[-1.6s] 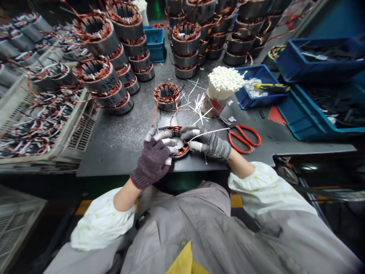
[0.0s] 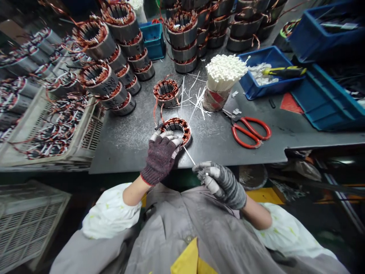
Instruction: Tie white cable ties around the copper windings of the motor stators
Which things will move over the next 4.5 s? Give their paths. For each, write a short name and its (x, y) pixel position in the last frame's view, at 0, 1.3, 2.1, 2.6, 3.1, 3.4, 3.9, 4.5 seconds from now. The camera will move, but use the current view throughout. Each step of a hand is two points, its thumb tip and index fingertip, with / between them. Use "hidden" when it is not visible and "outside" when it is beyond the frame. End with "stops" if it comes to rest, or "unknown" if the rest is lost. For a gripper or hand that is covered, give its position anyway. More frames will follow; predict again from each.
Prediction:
white cable tie: (189, 156) (185, 152) (182, 149) (179, 149) (181, 148) (181, 149) (178, 148) (179, 142)
left hand: (177, 147)/(182, 141) (180, 147)/(179, 134) (178, 146)/(178, 136) (179, 144)/(181, 140) (180, 150)/(183, 143) (180, 152)/(186, 143) (182, 150)/(184, 141) (180, 150)/(181, 141)
right hand: (204, 177)/(198, 178) (189, 161)/(192, 151) (184, 152)/(184, 156) (191, 155)/(186, 153) (185, 149)/(186, 148) (184, 149)/(185, 150) (186, 143)/(191, 149) (185, 139)/(186, 144)

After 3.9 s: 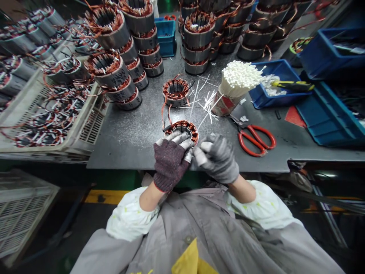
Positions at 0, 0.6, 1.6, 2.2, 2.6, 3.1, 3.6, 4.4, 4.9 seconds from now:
red-handled scissors: (252, 136) (252, 136) (249, 135) (246, 151) (212, 147) (213, 141) (220, 142) (215, 141) (215, 140)
white cable tie: (193, 149) (195, 144) (223, 129) (223, 129) (223, 129) hidden hidden hidden hidden
left hand: (191, 151)/(193, 142) (188, 151)/(190, 142) (170, 146)/(170, 136) (178, 144)/(179, 142) (178, 145)/(177, 143) (180, 146)/(179, 144) (180, 147)/(180, 144) (181, 147)/(180, 144) (176, 146)/(178, 140)
right hand: (198, 145)/(200, 151) (197, 140)/(196, 146) (241, 135)/(253, 134) (235, 151)/(239, 143) (203, 154)/(210, 139) (205, 144)/(215, 136) (210, 143)/(221, 136) (208, 142)/(216, 138) (208, 143)/(218, 139)

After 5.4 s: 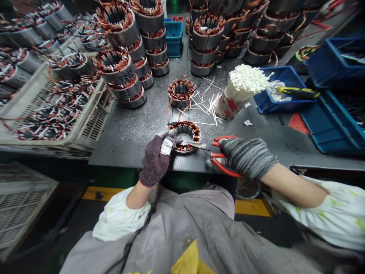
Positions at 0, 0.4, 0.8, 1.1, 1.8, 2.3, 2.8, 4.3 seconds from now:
copper-wound motor stator: (184, 137) (182, 137) (144, 124) (94, 38) (91, 41) stops
copper-wound motor stator: (181, 92) (181, 92) (181, 92) (181, 92) (177, 86) (186, 131) (185, 133) (188, 135)
red-handled scissors: (217, 154) (250, 135) stops
left hand: (170, 141)/(173, 134) (194, 154)/(187, 145) (148, 124)/(148, 121) (118, 57)/(105, 54) (184, 97)/(177, 98) (196, 146)/(191, 140) (186, 144)/(189, 141) (188, 147)/(194, 141)
right hand: (213, 155)/(223, 149) (212, 157)/(205, 148) (212, 145)/(210, 135) (211, 147)/(207, 138) (204, 144)/(202, 132) (210, 135)/(205, 130) (202, 145)/(194, 132) unknown

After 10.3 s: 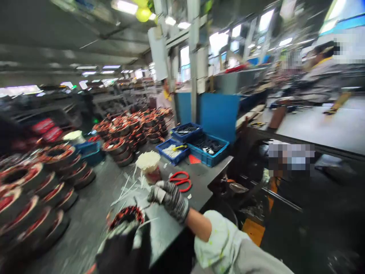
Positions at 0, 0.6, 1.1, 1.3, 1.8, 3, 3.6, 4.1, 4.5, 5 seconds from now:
copper-wound motor stator: (127, 221) (137, 230) (140, 232) (139, 237) (133, 235) (135, 228) (132, 229) (133, 226) (132, 227) (134, 224)
white cable tie: (148, 221) (147, 237) (154, 213) (145, 204) hidden hidden hidden hidden hidden hidden
white cable tie: hidden hidden hidden hidden hidden (154, 245) (149, 231) (149, 231) (147, 231) (140, 228)
left hand: (136, 234)/(138, 226) (141, 246)/(141, 240) (137, 256)/(138, 249) (145, 252)/(147, 248) (138, 255)/(143, 243) (140, 240)/(141, 237) (140, 233)/(141, 228) (143, 237)/(145, 227) (145, 238)/(147, 226) (147, 234)/(145, 233)
right hand: (144, 202)/(146, 212) (145, 234)/(151, 241) (151, 237)/(147, 239) (146, 231)/(147, 238) (160, 175)/(161, 177) (175, 256)/(170, 273) (147, 234)/(151, 232) (148, 233)/(150, 233) (147, 234)/(152, 235) (145, 232)/(142, 230)

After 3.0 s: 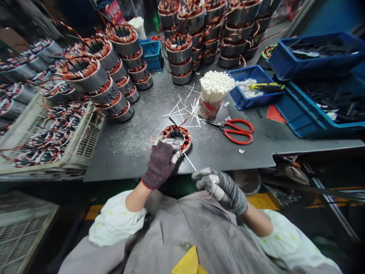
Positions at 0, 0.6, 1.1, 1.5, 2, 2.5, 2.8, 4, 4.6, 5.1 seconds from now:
white cable tie: (190, 163) (188, 150) (187, 150) (186, 149) (180, 143) (164, 139) (165, 142) (186, 126) hidden hidden
left hand: (178, 152)/(179, 149) (180, 148)/(182, 144) (182, 151)/(186, 146) (184, 153)/(187, 146) (185, 151)/(182, 148) (183, 150)/(180, 150) (184, 150)/(181, 146) (169, 157)/(176, 153) (177, 157)/(179, 155) (178, 153)/(181, 147)
right hand: (209, 182)/(198, 187) (188, 153)/(190, 152) (187, 151)/(188, 152) (187, 152)/(189, 154) (185, 149)/(181, 146) (179, 143)/(176, 142) (181, 146)/(177, 145) (180, 146)/(181, 149) unknown

